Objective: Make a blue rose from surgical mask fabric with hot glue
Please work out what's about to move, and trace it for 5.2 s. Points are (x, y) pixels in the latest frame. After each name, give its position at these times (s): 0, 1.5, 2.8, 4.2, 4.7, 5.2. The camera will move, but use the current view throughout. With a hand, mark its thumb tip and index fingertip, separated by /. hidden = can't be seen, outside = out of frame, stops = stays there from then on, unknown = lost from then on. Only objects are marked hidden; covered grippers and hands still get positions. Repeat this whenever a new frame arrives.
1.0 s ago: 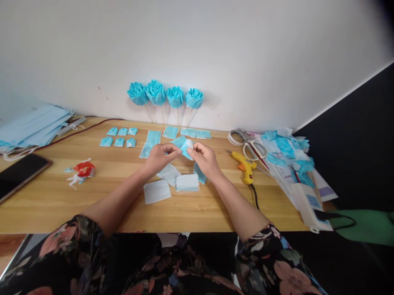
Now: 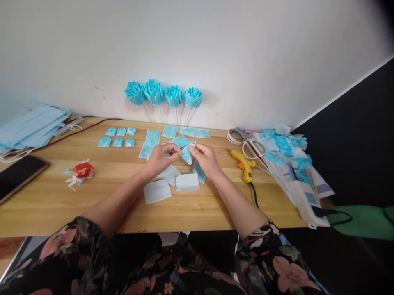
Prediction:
folded blue and white mask fabric petal: (187, 153) (187, 148) (201, 137) (205, 136) (204, 138) (191, 142)
left hand: (183, 153)/(179, 157) (182, 150)/(179, 155) (174, 141)/(176, 146) unknown
right hand: (189, 146)/(189, 155) (190, 146)/(193, 154) (204, 137)/(204, 146) (207, 136)/(206, 144) (206, 136)/(206, 146) (195, 142)/(197, 152)

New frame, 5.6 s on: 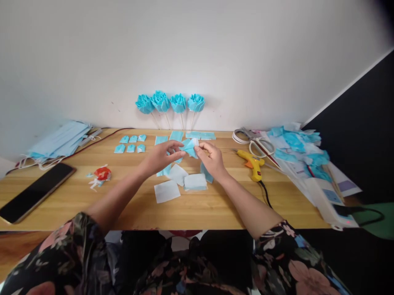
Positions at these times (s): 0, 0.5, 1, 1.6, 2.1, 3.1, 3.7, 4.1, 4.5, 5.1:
folded blue and white mask fabric petal: (191, 147) (187, 142) (185, 142) (194, 148) (192, 149) (191, 147) (191, 148) (188, 148) (185, 144) (181, 144)
left hand: (185, 152)/(184, 149) (186, 147)/(179, 152) (185, 148)/(179, 152) (189, 149)/(185, 157) (186, 150)/(184, 154) (185, 149)/(183, 154) (183, 144)/(184, 149) (186, 149)/(182, 155) (184, 146)/(179, 153) (181, 145)/(177, 151)
right hand: (195, 146)/(198, 156) (196, 145)/(192, 153) (196, 145)/(192, 143) (194, 148)/(194, 136) (196, 146)/(194, 135) (194, 146)/(196, 131) (194, 148)/(195, 132) (196, 145)/(194, 133) (193, 148)/(191, 138) (203, 141)/(199, 135)

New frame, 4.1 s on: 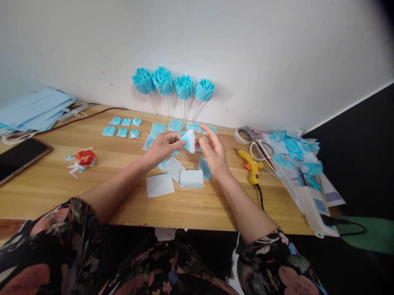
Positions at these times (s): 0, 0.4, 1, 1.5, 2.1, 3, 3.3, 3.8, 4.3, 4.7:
folded blue and white mask fabric petal: (189, 141) (187, 137) (182, 136) (183, 135) (185, 133) (181, 131) (182, 133) (183, 135) stops
yellow hot glue gun: (251, 164) (251, 164) (251, 164) (252, 164) (264, 141) (226, 134) (219, 139) (216, 141) stops
left hand: (187, 142)/(181, 147) (186, 139)/(179, 145) (181, 137)/(177, 143) (181, 136)/(175, 144) (183, 134)/(177, 145) (179, 129)/(171, 142) (180, 132)/(171, 144) stops
right hand: (199, 139)/(199, 125) (196, 142)/(194, 130) (208, 135)/(203, 128) (252, 170)/(256, 176) (256, 161)/(260, 154) (229, 139)/(218, 143) (224, 142)/(211, 153) (219, 143)/(209, 155) stops

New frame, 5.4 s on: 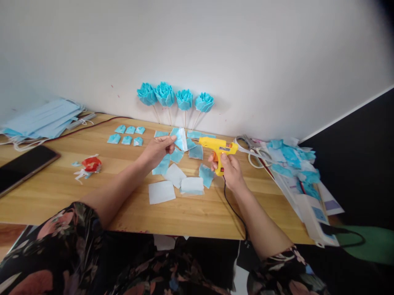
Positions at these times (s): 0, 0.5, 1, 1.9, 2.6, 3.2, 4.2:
yellow hot glue gun: (219, 148) (214, 150) (214, 150) (212, 151) (211, 152) (218, 149) (249, 166)
right hand: (221, 153)/(211, 162) (217, 154)/(209, 164) (215, 154)/(209, 165) (213, 156)/(207, 165) (212, 159)/(206, 165) (223, 152)/(209, 159) (257, 165)/(248, 165)

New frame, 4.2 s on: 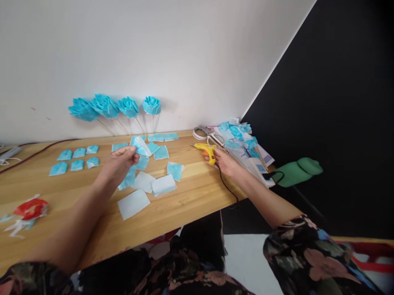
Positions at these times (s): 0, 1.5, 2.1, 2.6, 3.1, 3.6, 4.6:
folded blue and white mask fabric petal: (141, 147) (145, 151) (156, 145) (167, 146) stops
yellow hot glue gun: (207, 151) (215, 154) stops
left hand: (136, 148)/(136, 153) (143, 150)/(139, 161) (131, 142)/(137, 151) (139, 125)/(136, 121) (138, 121)/(140, 122) (138, 121)/(138, 123) (124, 127)/(125, 129)
right hand: (213, 148)/(207, 150) (154, 146)/(149, 149) (162, 144)/(161, 148) (172, 146)/(171, 150) stops

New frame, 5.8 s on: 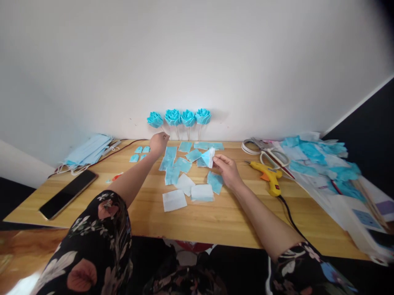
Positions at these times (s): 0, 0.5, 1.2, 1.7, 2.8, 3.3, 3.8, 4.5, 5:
folded blue and white mask fabric petal: (209, 157) (209, 157) (209, 156) (209, 158) (191, 155) (187, 158) (190, 161) stops
left hand: (168, 136)/(168, 138) (162, 130)/(165, 132) (165, 132)/(166, 131) (160, 138)/(161, 134) (188, 155)/(186, 165) (185, 157)/(184, 167) (188, 160)/(187, 170) stops
right hand: (213, 158)/(212, 161) (213, 157)/(212, 161) (212, 157)/(212, 161) (213, 158)/(211, 161) (200, 152)/(195, 155) (198, 167)/(193, 156) (195, 168)/(191, 172) (194, 169)/(190, 172) (196, 167)/(195, 168)

